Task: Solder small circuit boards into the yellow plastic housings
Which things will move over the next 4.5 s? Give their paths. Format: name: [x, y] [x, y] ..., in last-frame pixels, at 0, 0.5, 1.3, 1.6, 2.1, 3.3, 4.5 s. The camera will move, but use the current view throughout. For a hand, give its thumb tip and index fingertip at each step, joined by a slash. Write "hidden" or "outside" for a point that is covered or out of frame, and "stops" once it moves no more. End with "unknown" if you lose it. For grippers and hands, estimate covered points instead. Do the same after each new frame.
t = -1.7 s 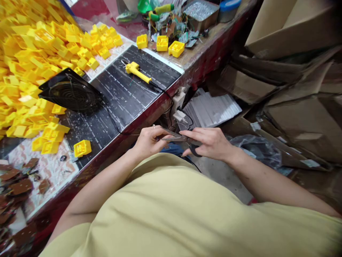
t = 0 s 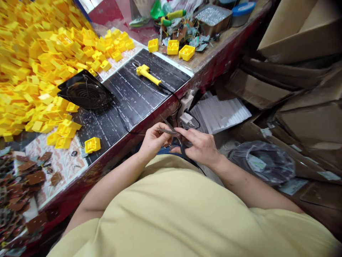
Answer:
black-handled metal scissors: [178, 136] [178, 136] [176, 136] [188, 131] [190, 138] [193, 138] [189, 143]
thin solder wire: [143, 134] [143, 135] [143, 135] [165, 142] hidden hidden hidden
left hand: [174, 133]/[168, 135] [173, 133]/[168, 136] [173, 131]/[167, 135] [174, 132]/[169, 135] [166, 134]/[160, 120] [168, 139]/[161, 119] [166, 139]/[156, 109]
right hand: [171, 149]/[174, 129] [169, 147]/[173, 127] [171, 144]/[170, 131] [178, 146]/[179, 124] [201, 139]/[190, 133] [197, 142]/[192, 135] [190, 148]/[190, 141]

